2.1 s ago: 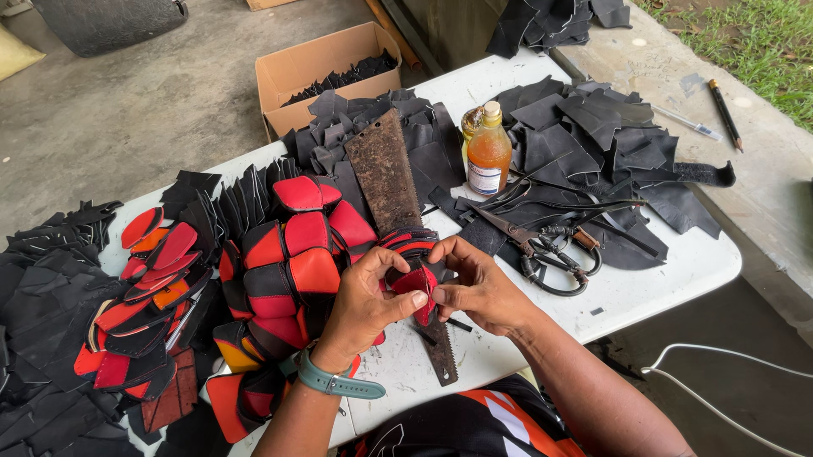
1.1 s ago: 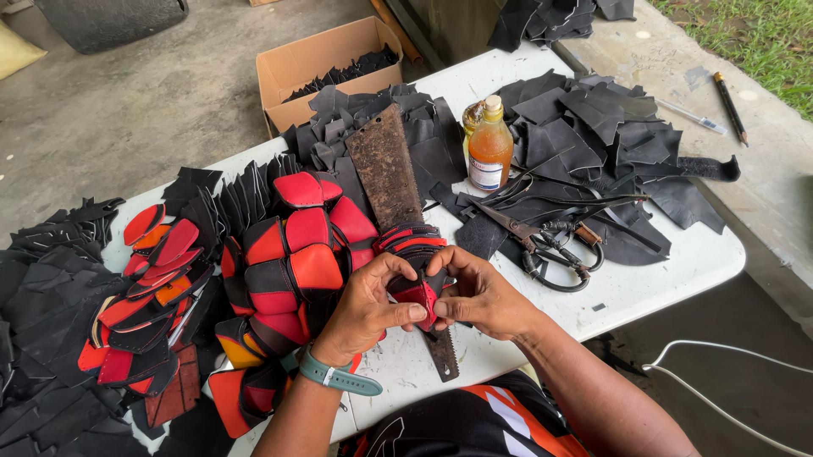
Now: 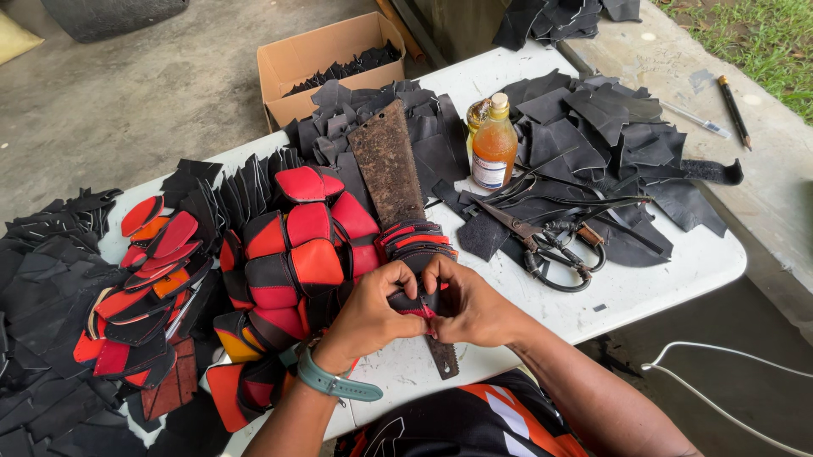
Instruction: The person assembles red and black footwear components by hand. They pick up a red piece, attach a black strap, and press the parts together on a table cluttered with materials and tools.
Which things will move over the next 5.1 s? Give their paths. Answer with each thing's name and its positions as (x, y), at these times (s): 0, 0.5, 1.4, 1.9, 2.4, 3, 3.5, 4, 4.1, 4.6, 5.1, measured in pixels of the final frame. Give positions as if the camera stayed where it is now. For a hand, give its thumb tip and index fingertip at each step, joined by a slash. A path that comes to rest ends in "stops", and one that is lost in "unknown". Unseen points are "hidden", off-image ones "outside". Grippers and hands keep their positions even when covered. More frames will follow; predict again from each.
red and black leather piece: (414, 306) (420, 316) (420, 321) (418, 322) (398, 303) (367, 320) (396, 331) (400, 338) (400, 338) (407, 341) (406, 343)
left hand: (425, 324)/(411, 296) (425, 329)/(422, 289) (435, 331)/(413, 288) (445, 346)/(437, 334) (413, 328)/(388, 272) (367, 314)/(364, 301) (398, 317)/(400, 316) (401, 319)/(405, 317) (400, 318)/(404, 317) (404, 313)/(411, 316) (407, 318)/(414, 324)
right hand: (431, 329)/(431, 293) (432, 317)/(434, 292) (435, 303)/(426, 285) (436, 328)/(437, 327) (488, 262)/(490, 245) (607, 211)/(604, 200) (604, 178)/(609, 166) (622, 146)/(621, 129) (624, 145)/(631, 130) (530, 193)/(525, 189) (521, 189)/(511, 192)

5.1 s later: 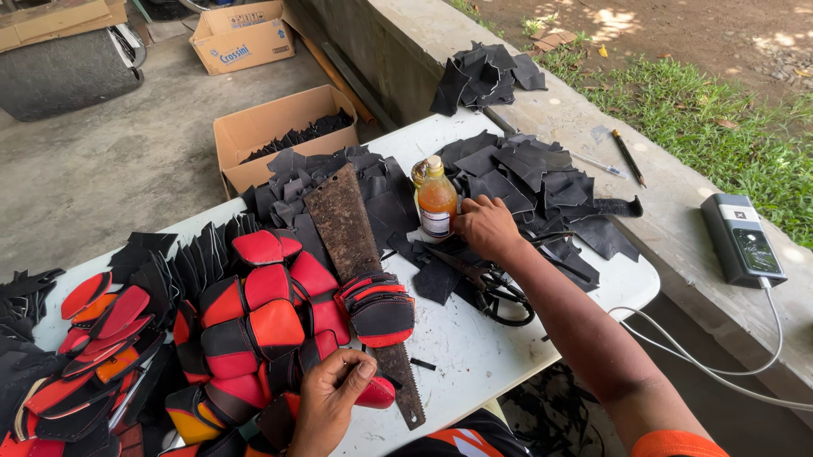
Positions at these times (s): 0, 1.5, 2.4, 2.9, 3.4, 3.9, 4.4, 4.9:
red and black leather piece: (368, 390) (429, 286) (389, 351) (327, 337) (331, 312) (320, 310) (379, 312) (382, 311)
thin black leather strap: hidden (408, 229) (425, 296) (310, 291) (343, 320) (342, 292) (446, 321) (464, 287)
bunch of thin black leather straps: (495, 236) (529, 247) (483, 238) (507, 256) (516, 249) stops
left hand: (368, 364)/(375, 370) (430, 253)/(423, 253) (389, 313)/(383, 324) (318, 302)/(319, 309) (319, 278)/(318, 283) (299, 283)/(311, 280) (365, 312)/(373, 294) (370, 319)/(366, 293)
right hand: (465, 231)/(457, 235) (440, 262)/(442, 249) (478, 223)/(476, 205) (500, 197)/(503, 187) (370, 337)/(379, 315) (392, 341)/(380, 346) (434, 320)/(430, 317) (448, 283)/(442, 276)

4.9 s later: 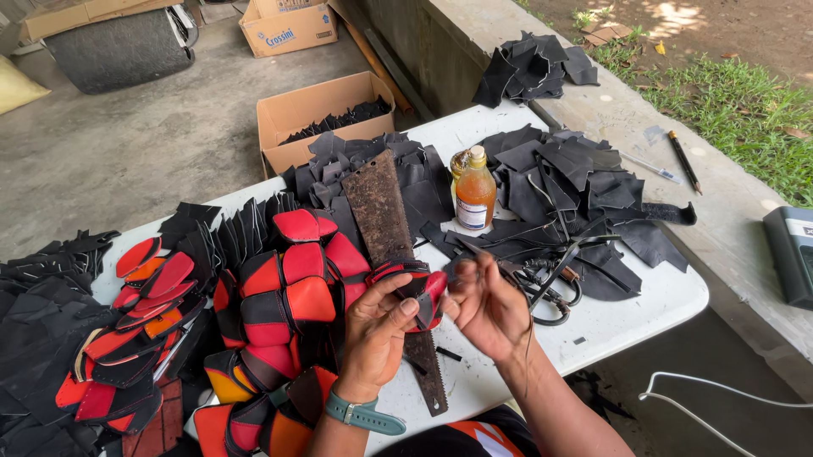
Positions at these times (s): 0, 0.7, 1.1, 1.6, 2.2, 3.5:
thin black leather strap: (508, 279) (485, 315) (463, 311) (468, 307) (470, 305) (473, 301)
left hand: (410, 303)/(407, 277) (390, 297)/(408, 276) (388, 300)/(406, 279) (414, 305)/(405, 284) (410, 312)/(398, 292) (404, 323)/(385, 317)
right hand: (491, 274)/(486, 267) (443, 296)/(452, 286) (435, 293)/(447, 288) (439, 289)/(443, 284) (440, 286)/(439, 283) (449, 286)/(448, 280)

